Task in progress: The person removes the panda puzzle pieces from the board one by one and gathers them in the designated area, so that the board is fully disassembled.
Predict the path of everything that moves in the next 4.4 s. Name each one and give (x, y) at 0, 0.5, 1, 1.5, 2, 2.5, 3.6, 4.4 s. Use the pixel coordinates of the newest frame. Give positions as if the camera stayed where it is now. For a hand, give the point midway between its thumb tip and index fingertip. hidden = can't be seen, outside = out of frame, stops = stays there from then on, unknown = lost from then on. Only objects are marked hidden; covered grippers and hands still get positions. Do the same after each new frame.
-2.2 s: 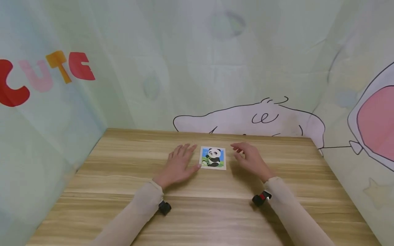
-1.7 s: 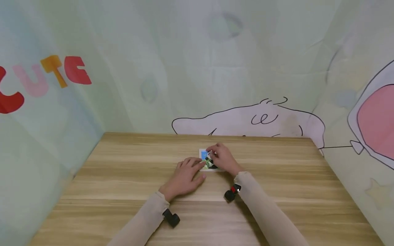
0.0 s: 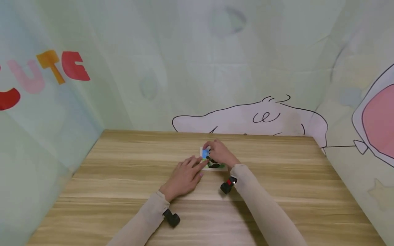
blue sky corner puzzle piece: (206, 152) (205, 151) (205, 151) (205, 152) (207, 151) (212, 140) (240, 146) (240, 145)
right hand: (200, 151) (200, 150) (198, 148) (198, 151) (200, 147) (206, 136) (231, 140) (210, 152)

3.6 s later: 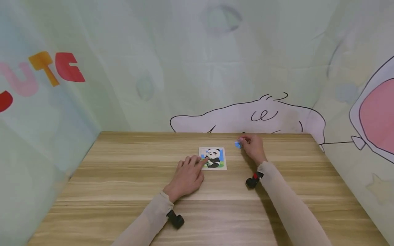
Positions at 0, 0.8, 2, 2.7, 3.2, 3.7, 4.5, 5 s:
white panda head puzzle piece: (212, 151) (212, 151) (227, 143) (260, 144) stops
right hand: (230, 139) (208, 151) (221, 141) (253, 141) (239, 141) (213, 154) (211, 155) (210, 156)

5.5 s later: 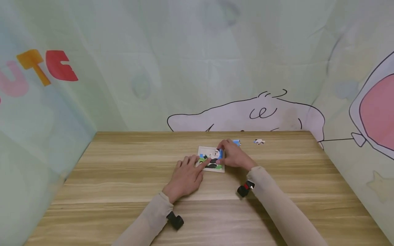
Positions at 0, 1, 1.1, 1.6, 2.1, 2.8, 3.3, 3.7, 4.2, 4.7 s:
blue panda ear puzzle piece: (220, 152) (261, 138) (271, 138) (282, 140) stops
blue-green bamboo puzzle piece: (203, 157) (203, 157) (203, 157) (203, 157) (203, 157) (203, 157) (203, 157) (203, 157) (220, 148) (240, 154)
right hand: (210, 155) (253, 134) (262, 134) (274, 139) (271, 134) (201, 153) (200, 153) (199, 155) (216, 146) (235, 152)

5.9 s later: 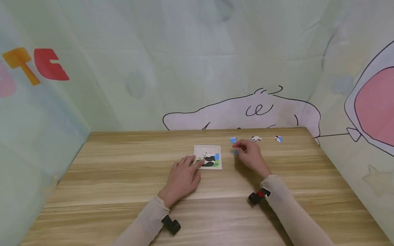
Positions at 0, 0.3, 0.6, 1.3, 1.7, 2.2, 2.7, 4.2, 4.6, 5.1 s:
black-and-white panda chest puzzle piece: (208, 156) (208, 156) (208, 156) (208, 154) (209, 153) (248, 148) (262, 152) stops
right hand: (227, 148) (208, 151) (204, 152) (203, 152) (203, 149) (240, 144) (254, 149) (208, 157) (209, 156) (216, 150)

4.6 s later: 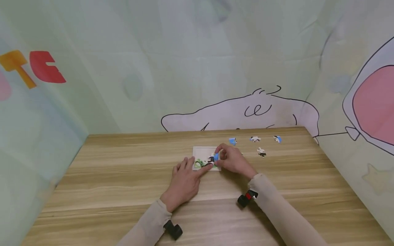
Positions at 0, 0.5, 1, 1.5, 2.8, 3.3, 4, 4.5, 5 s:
blue-and-black panda shoulder puzzle piece: (214, 158) (220, 153) (269, 147) (283, 152) stops
green panda foot puzzle piece: (199, 164) (199, 164) (199, 164) (199, 164) (199, 164) (199, 164) (199, 164) (201, 163) (230, 162)
right hand: (208, 157) (215, 151) (263, 143) (275, 149) (203, 153) (193, 158) (192, 158) (196, 156) (223, 156)

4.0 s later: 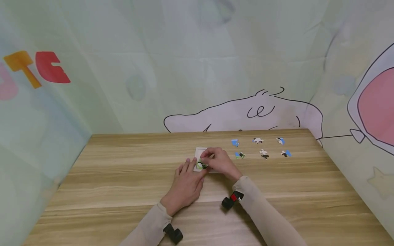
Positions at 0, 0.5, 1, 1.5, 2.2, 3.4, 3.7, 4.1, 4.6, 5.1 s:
green panda foot puzzle piece: (201, 165) (203, 164) (233, 164) (248, 169) (244, 171) hidden hidden hidden hidden (244, 170)
black-and-green panda leg puzzle piece: (208, 164) (208, 164) (208, 164) (208, 164) (208, 164) (208, 165) (207, 165) (207, 165) (216, 155) (258, 159)
right hand: (194, 159) (199, 157) (225, 157) (238, 163) (234, 162) (202, 160) (203, 160) (202, 162) (212, 152) (250, 155)

